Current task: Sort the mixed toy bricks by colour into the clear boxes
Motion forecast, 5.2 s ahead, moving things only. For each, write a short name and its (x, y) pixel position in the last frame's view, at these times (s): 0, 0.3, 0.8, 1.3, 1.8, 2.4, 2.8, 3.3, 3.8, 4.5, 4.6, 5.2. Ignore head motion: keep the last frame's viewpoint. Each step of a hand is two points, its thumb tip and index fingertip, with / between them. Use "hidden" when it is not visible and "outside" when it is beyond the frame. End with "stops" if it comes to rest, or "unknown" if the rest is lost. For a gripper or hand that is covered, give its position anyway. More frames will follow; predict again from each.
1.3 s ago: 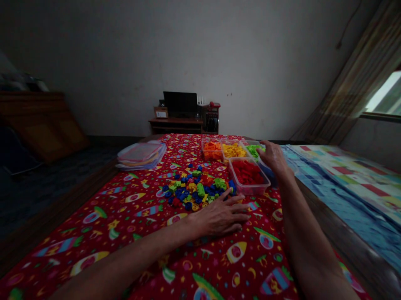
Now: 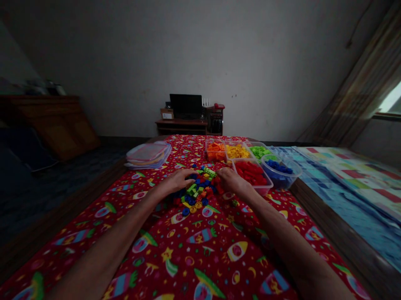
blue toy brick: hidden (211, 172) (220, 156) hidden hidden hidden hidden hidden hidden hidden hidden hidden
bunch of green toy bricks: hidden hidden hidden hidden hidden (206, 168) (205, 169) (253, 139) hidden hidden hidden hidden
bunch of green toy bricks: hidden hidden hidden hidden hidden hidden hidden hidden hidden (188, 179) (188, 178) (198, 171)
left hand: (194, 179)/(198, 174) (197, 173)/(197, 164) (197, 167)/(199, 166) (188, 178)/(191, 176) (192, 177)/(191, 178) (199, 175)/(196, 175) (200, 173)/(197, 180) (193, 194)/(196, 186) (199, 198)/(202, 186) (189, 182)/(193, 179) (188, 181)/(192, 179) (200, 176)/(202, 168)
right hand: (221, 178)/(216, 177) (211, 175)/(209, 172) (220, 162)/(218, 161) unknown

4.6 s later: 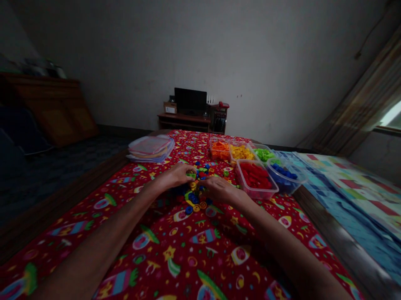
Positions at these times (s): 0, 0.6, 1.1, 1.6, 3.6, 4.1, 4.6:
bunch of green toy bricks: (192, 175) (204, 170) (212, 169) (264, 139) (260, 152) hidden hidden
left hand: (192, 179)/(196, 177) (205, 175)/(207, 167) (204, 170)/(206, 154) (177, 165)/(177, 161) (177, 170)/(180, 172) (179, 168)/(182, 170) (185, 173)/(188, 172)
right hand: (203, 195)/(198, 190) (208, 173)/(205, 171) (210, 169)/(208, 167) (262, 138)/(262, 137) (262, 155)/(257, 153) (255, 148)/(250, 147) (207, 168)/(201, 170)

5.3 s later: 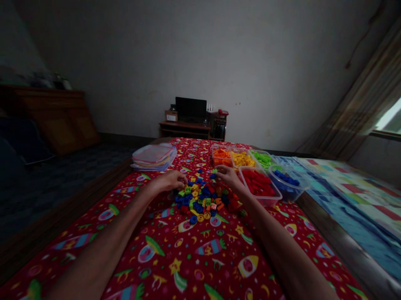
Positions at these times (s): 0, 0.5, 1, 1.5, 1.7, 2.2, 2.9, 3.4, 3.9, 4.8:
bunch of green toy bricks: (213, 176) (213, 176) (206, 180) (214, 173) (230, 162) hidden hidden hidden hidden hidden
left hand: (185, 187)/(186, 188) (187, 191)/(190, 190) (203, 180)/(205, 177) (208, 180)/(211, 168) (203, 175)/(206, 164) (194, 174)/(196, 170) (187, 177)/(189, 174) (198, 184)/(201, 181) (185, 181)/(188, 178) (191, 183)/(193, 184)
right hand: (214, 175)/(213, 171) (211, 178)/(214, 173) (204, 174)/(203, 174) (206, 176)/(208, 171) (222, 165)/(224, 162) (268, 152)/(269, 148) (228, 171)/(223, 172) (214, 190)/(207, 189) (206, 182)/(199, 178) (211, 180)/(205, 179)

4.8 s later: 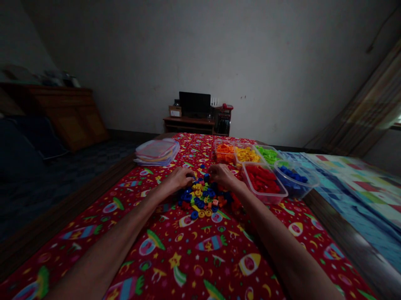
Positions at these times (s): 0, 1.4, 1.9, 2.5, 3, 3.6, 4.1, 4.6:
pile of mixed toy bricks: (203, 197) (203, 197) (203, 197) (203, 197) (203, 197) (204, 190) (201, 188) (205, 194)
left hand: (193, 179)/(195, 180) (186, 181)/(188, 180) (193, 181)/(197, 180) (195, 179)/(196, 175) (201, 169)/(199, 164) (239, 217)/(247, 205) (221, 197)/(228, 189) (196, 217)/(196, 185)
right hand: (213, 175)/(207, 174) (283, 143)/(277, 141) (212, 177)/(206, 177) (209, 179)/(205, 176) (204, 175)/(201, 175) (289, 161)/(288, 154) (238, 214)/(231, 196) (218, 197)/(219, 180)

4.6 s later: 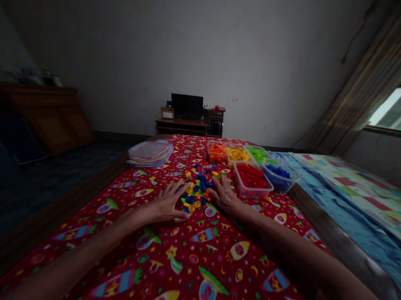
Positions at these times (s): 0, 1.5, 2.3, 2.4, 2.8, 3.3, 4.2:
pile of mixed toy bricks: (199, 191) (207, 182) stops
blue toy brick: hidden (213, 170) (280, 151) (281, 163) hidden hidden hidden
bunch of blue toy bricks: hidden hidden hidden hidden hidden (207, 181) (270, 150)
left hand: (190, 213)/(190, 183) (205, 183)/(206, 179) (195, 168)/(197, 170) (193, 170)/(196, 171) (191, 179)/(194, 177) (196, 184)/(200, 179) (188, 174)/(189, 172)
right hand: (210, 194)/(211, 178) (214, 173)/(213, 180) (274, 150)/(272, 148) (280, 153)/(280, 152) (235, 160)/(231, 161) (208, 186)/(208, 185) (264, 150)/(265, 148)

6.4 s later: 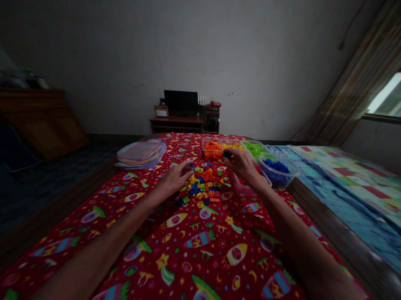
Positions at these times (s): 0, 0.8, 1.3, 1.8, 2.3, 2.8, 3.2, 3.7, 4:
orange toy brick: hidden hidden hidden hidden hidden (214, 175) (215, 157) hidden hidden
right hand: (227, 159)/(222, 157) (233, 160)/(229, 161) (213, 181)/(206, 176) (221, 169)/(214, 163) (223, 173)/(221, 170) (217, 180)/(214, 179) (220, 159)/(214, 157) (211, 133)/(210, 132) (214, 151)/(210, 153)

